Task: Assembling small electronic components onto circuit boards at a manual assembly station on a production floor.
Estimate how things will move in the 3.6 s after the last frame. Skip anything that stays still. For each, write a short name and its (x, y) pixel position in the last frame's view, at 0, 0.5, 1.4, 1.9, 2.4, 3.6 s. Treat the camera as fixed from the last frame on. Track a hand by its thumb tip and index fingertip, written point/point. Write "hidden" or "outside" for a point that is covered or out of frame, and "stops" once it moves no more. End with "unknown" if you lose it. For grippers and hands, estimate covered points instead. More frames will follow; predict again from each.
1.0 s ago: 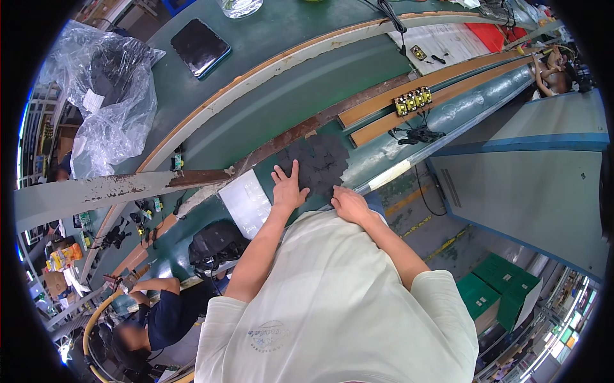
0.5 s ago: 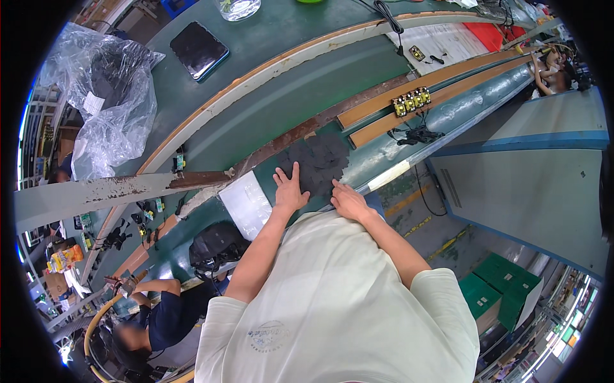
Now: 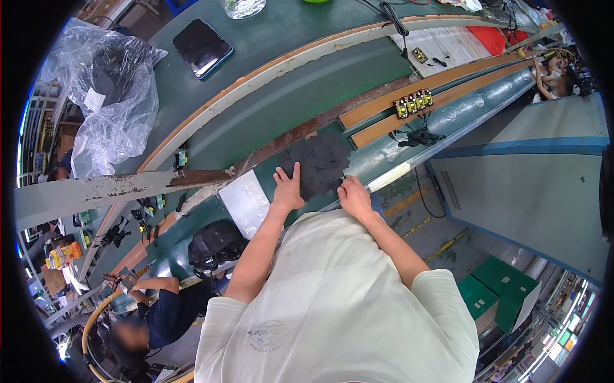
right hand: (339, 189)/(342, 187) (333, 182)/(335, 182) (345, 177)/(346, 183) (341, 178)/(344, 179) (340, 182)/(346, 172) (346, 175)/(348, 180)

